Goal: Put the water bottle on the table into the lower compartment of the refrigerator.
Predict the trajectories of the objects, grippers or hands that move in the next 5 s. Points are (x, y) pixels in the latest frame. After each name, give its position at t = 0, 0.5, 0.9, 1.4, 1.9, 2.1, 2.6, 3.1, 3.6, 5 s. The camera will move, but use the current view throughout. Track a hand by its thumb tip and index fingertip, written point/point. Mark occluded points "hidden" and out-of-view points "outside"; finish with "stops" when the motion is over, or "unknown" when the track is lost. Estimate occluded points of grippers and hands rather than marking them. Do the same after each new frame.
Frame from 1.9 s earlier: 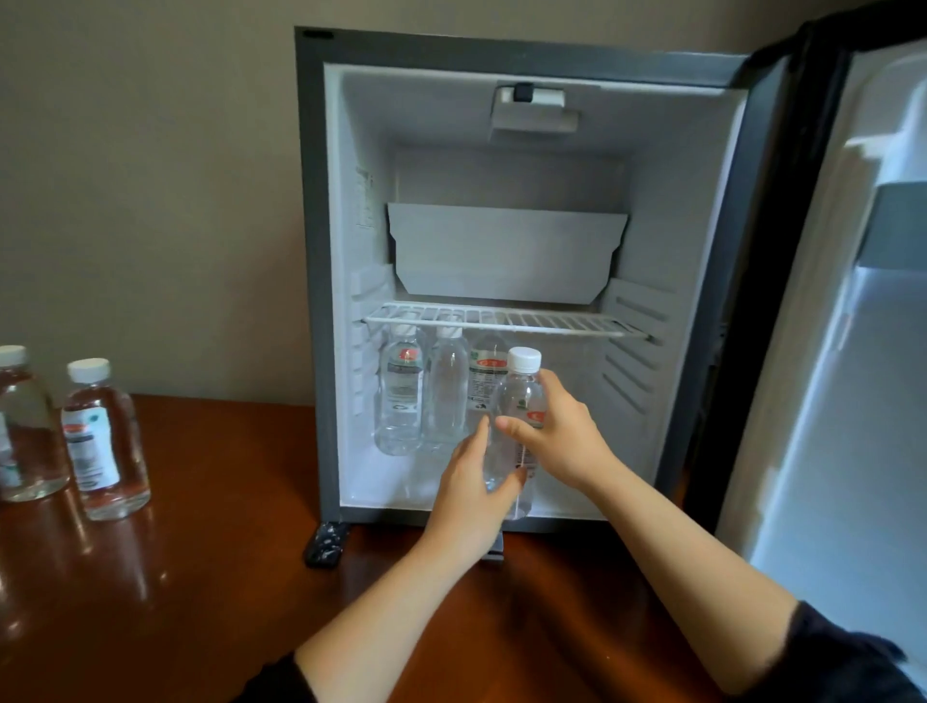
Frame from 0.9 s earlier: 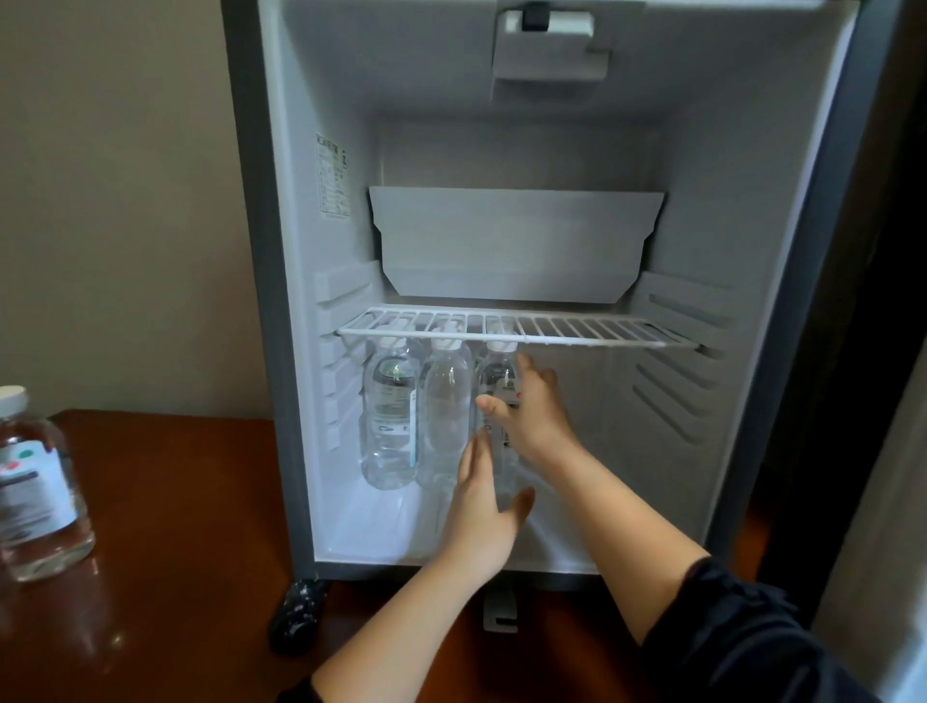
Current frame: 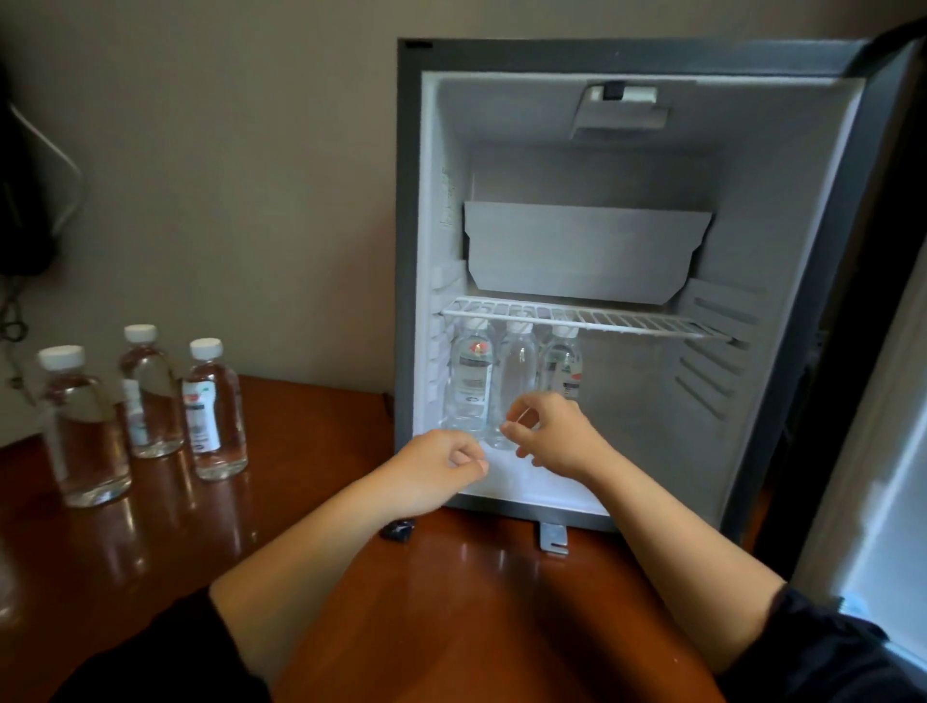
clear water bottle with white cap: (214, 412) (214, 412) (214, 412) (214, 410) (215, 419) (214, 433) (301, 458) (490, 445) (598, 439) (597, 383)
left hand: (487, 462)/(490, 461) (293, 489)/(301, 485) (170, 466)/(176, 448) (194, 433)/(176, 401) (221, 439)/(210, 405) (227, 454)/(214, 423) (324, 488)/(302, 458) (509, 480)/(495, 430) (593, 462)/(582, 419) (559, 439)/(563, 358)
right hand: (501, 423)/(506, 427) (315, 459)/(324, 457) (200, 431)/(211, 418) (188, 362)/(210, 334) (194, 361)/(217, 349) (183, 359)/(201, 357) (264, 417)/(281, 394) (472, 429)/(484, 374) (578, 417)/(605, 374) (580, 357)/(608, 337)

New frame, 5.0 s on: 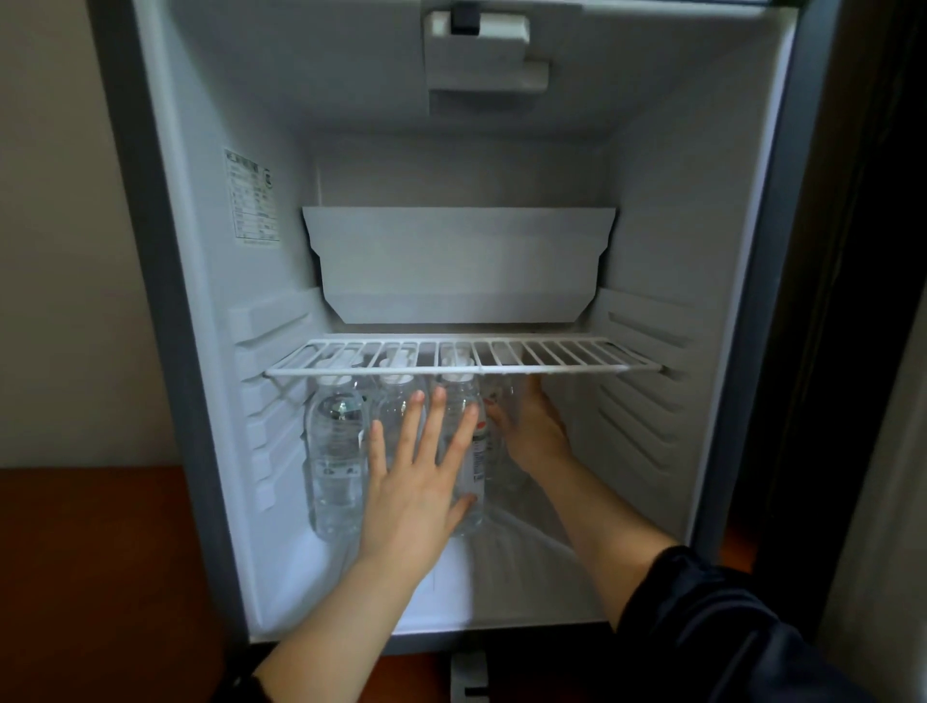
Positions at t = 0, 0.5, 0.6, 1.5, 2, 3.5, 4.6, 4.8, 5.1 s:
clear water bottle with white cap: outside outside outside outside outside outside (428, 553) (497, 518) (520, 489)
left hand: (467, 512)/(459, 406) (462, 521)/(450, 448) (444, 541)/(433, 485) outside outside outside (417, 625)/(389, 538) (510, 603)/(458, 505) (553, 584)/(491, 486)
right hand: (482, 398)/(514, 366) (504, 449)/(512, 475) (481, 475)/(483, 494) outside outside unknown

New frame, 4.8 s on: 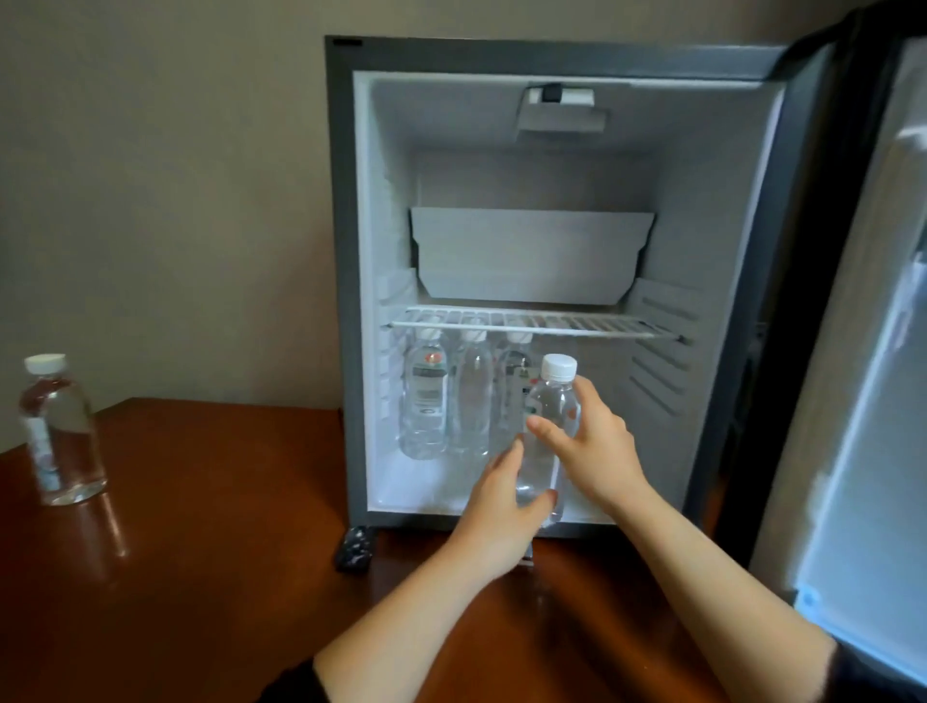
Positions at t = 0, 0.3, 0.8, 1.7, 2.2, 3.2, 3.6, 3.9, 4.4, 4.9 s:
clear water bottle with white cap: (547, 439) (566, 423) (562, 395) stops
clear water bottle with white cap: outside outside outside outside outside outside outside outside outside (360, 509)
left hand: (556, 486)/(520, 426) (586, 483)/(544, 418) (595, 476)/(556, 416) (473, 490)/(472, 484) (211, 532)/(220, 524) outside outside outside (93, 608)/(33, 600) (410, 525)/(366, 503)
right hand: (527, 416)/(551, 383) (541, 393)/(564, 371) (541, 372)/(569, 347) (482, 434)/(487, 442) (264, 487)/(254, 497) outside outside outside outside/(25, 468) (354, 475)/(375, 441)

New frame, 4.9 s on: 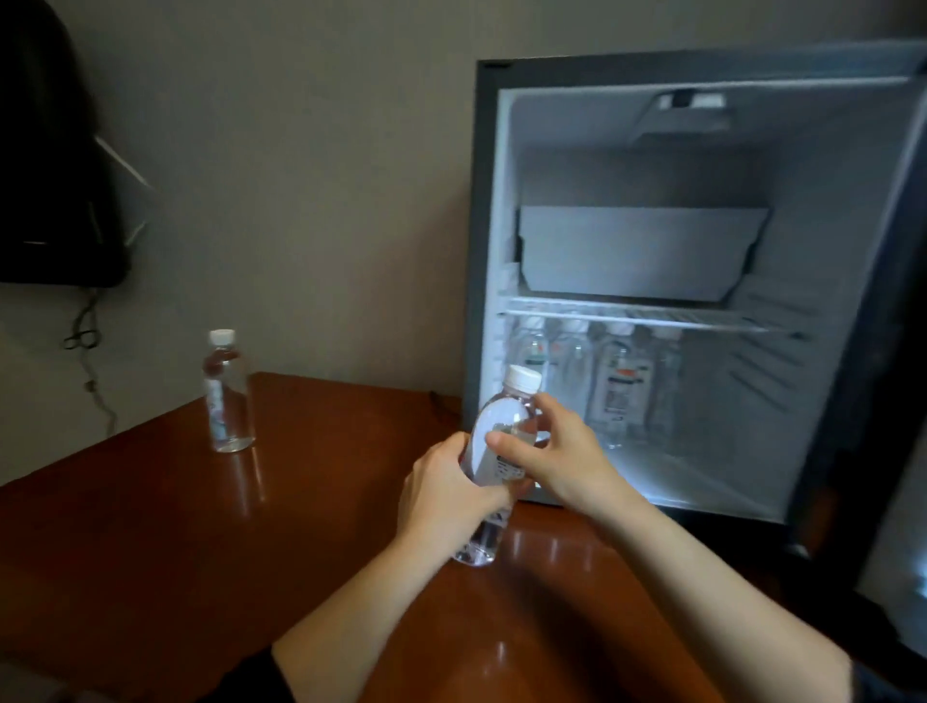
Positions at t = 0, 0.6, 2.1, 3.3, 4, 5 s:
clear water bottle with white cap: (498, 464) (687, 415) (703, 374) (697, 392) stops
left hand: (534, 484)/(489, 465) (692, 437)/(660, 406) (659, 422)/(675, 351) (332, 568)/(333, 541) (94, 558)/(91, 534) (189, 430)/(173, 404)
right hand: (484, 438)/(500, 412) (662, 391)/(683, 366) (694, 363)/(712, 344) (384, 526)/(379, 527) (158, 495)/(180, 478) (213, 348)/(203, 330)

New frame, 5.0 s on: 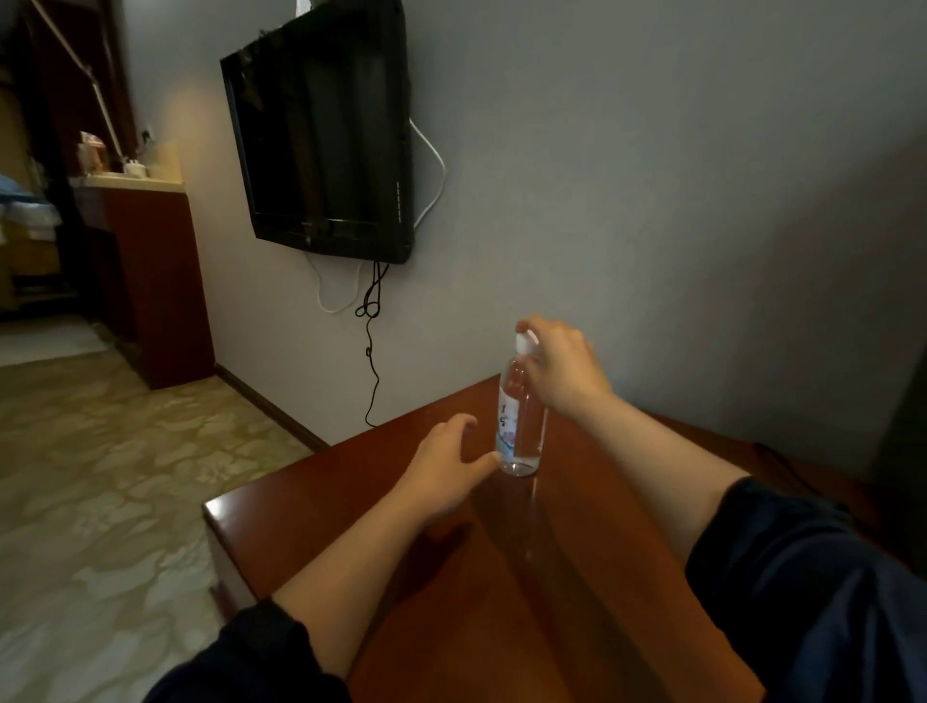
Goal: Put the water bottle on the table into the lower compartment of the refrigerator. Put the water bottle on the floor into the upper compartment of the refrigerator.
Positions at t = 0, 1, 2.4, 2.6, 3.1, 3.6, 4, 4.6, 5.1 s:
clear water bottle with white cap: (521, 406) outside outside outside outside outside hidden hidden hidden
left hand: (501, 450)/(480, 409) outside outside outside outside outside outside outside outside
right hand: (531, 349)/(519, 324) outside outside outside outside outside outside outside outside

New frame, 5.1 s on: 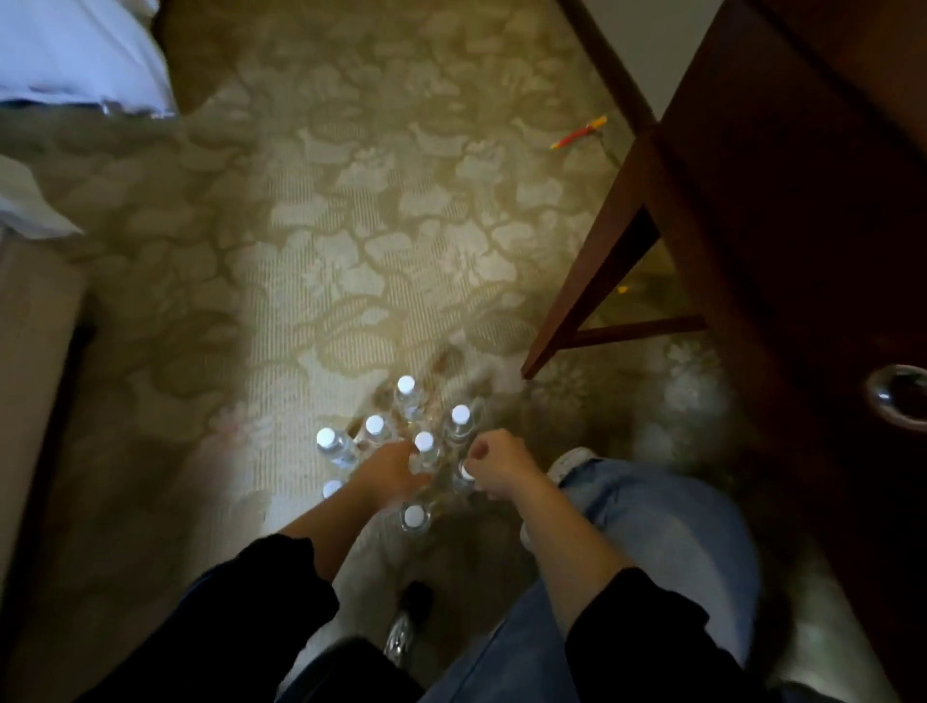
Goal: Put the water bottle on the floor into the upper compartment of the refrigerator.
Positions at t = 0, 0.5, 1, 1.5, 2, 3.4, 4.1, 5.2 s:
clear water bottle with white cap: (416, 517) (416, 517) (417, 502) (457, 468) (736, 520) hidden hidden hidden
left hand: (431, 472)/(418, 454) (433, 518)/(418, 493) (423, 499)/(416, 490) (464, 455)/(471, 443) outside unknown
right hand: (470, 460)/(468, 467) (460, 468)/(457, 469) (473, 463)/(469, 464) (458, 491)/(465, 441) (670, 563)/(737, 412) unknown

